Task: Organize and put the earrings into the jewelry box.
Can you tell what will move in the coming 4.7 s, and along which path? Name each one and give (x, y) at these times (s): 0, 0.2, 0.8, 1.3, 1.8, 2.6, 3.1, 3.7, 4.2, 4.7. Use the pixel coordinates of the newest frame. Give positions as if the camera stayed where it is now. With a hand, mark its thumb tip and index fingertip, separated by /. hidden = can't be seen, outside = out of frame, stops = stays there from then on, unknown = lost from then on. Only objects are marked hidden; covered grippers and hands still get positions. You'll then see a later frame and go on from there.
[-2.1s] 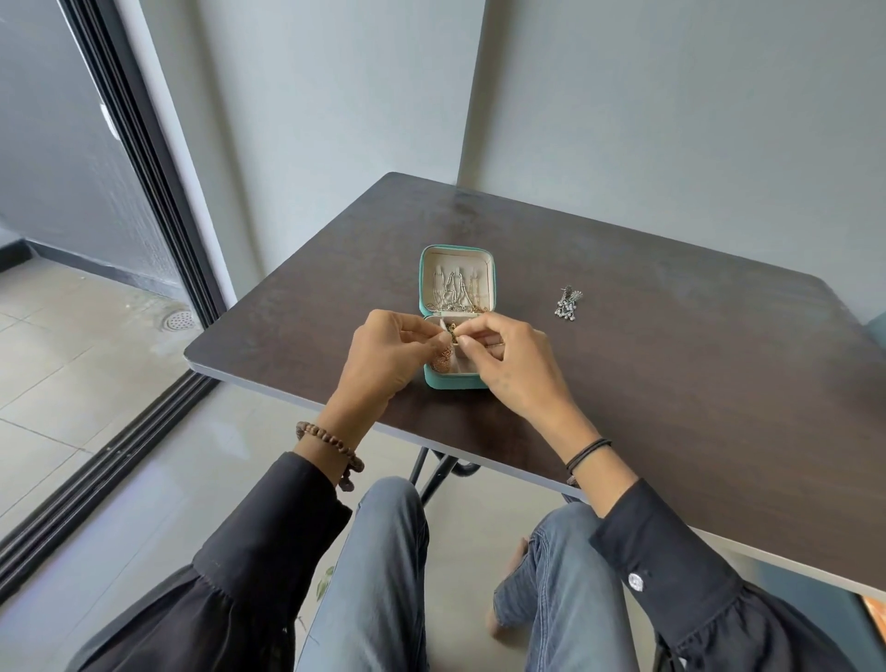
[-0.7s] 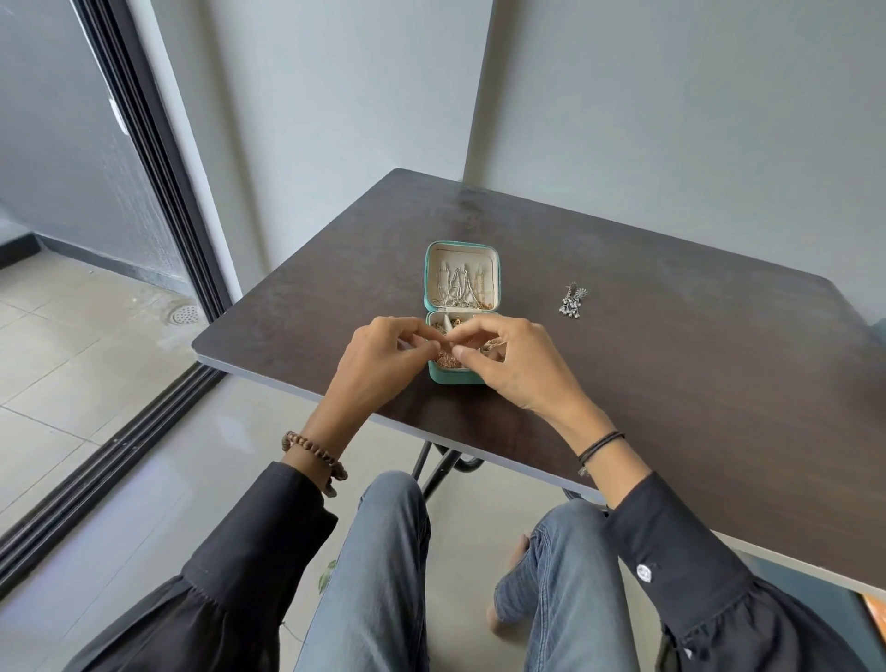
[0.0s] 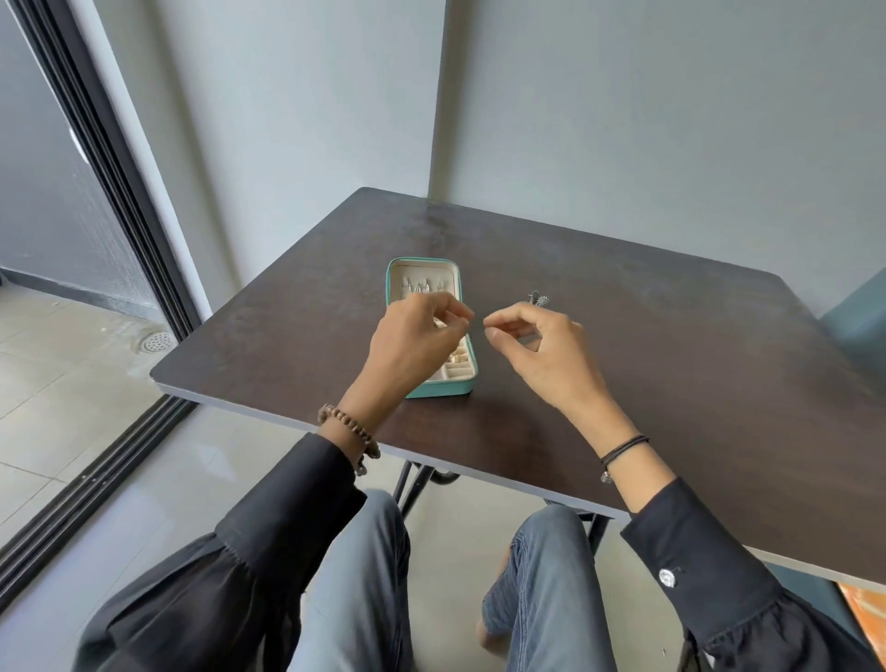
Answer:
pair of silver dangling earrings: (537, 301) (537, 301) (537, 301) (537, 310) (553, 310) (556, 265) (491, 285) (424, 350) (427, 357) (421, 362)
left hand: (458, 318)/(471, 316) (502, 305)/(513, 305) (529, 287)/(531, 287) (538, 302)/(530, 296) (555, 296)/(552, 295) (525, 216)/(551, 238) (487, 256)/(488, 249) (426, 324)/(429, 312) (428, 338)/(431, 328) (420, 344)/(426, 339)
right hand: (493, 330)/(486, 326) (535, 320)/(531, 316) (551, 297)/(553, 299) (539, 299)/(547, 298) (564, 294)/(561, 289) (617, 198)/(562, 237) (507, 265)/(506, 254) (443, 329)/(443, 321) (451, 340)/(448, 333) (440, 353)/(434, 347)

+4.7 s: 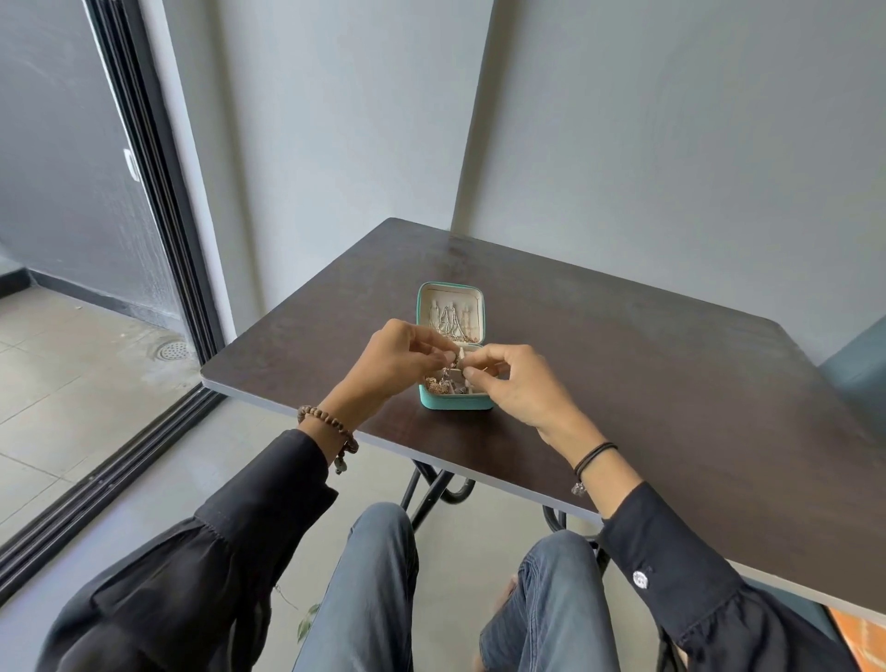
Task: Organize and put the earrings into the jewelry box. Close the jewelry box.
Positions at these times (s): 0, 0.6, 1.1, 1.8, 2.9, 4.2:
teal jewelry box: (454, 349) (454, 349) (454, 349) (454, 349) (482, 348) (478, 371)
left hand: (450, 359)/(455, 355) (459, 354)/(461, 351) (446, 364)/(451, 363) (419, 354)/(434, 352) (465, 295)/(474, 314) (462, 404)/(439, 321)
right hand: (467, 369)/(462, 363) (480, 367)/(475, 361) (481, 366)/(476, 361) (484, 373)/(470, 372) (531, 314)/(507, 326) (490, 361)/(502, 342)

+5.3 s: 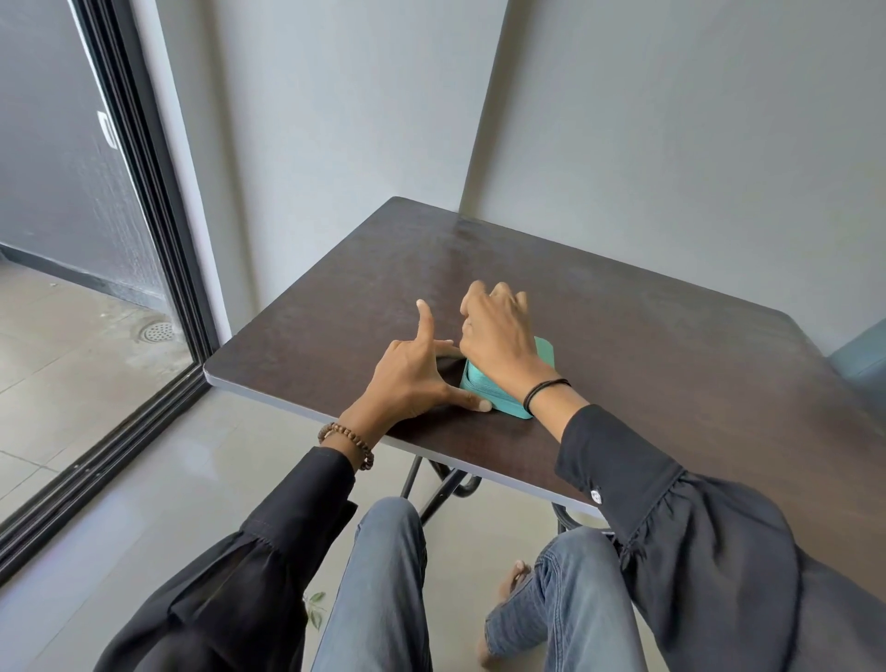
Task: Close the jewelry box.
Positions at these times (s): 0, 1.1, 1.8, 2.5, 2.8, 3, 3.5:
teal jewelry box: (509, 378) (509, 367) (512, 370) (507, 365) (508, 365) (508, 365) (510, 325)
left hand: (493, 402)/(425, 294) (492, 392)/(490, 327) (499, 403)/(495, 335) (494, 401)/(494, 335) (494, 400)/(476, 338) (493, 390)/(485, 341) (488, 341)/(490, 316)
right hand: (478, 317)/(471, 306) (499, 403)/(514, 399) (566, 405)/(589, 399) (554, 342)/(557, 332) (556, 366)/(553, 358) (564, 384)/(544, 364) (547, 340)/(525, 321)

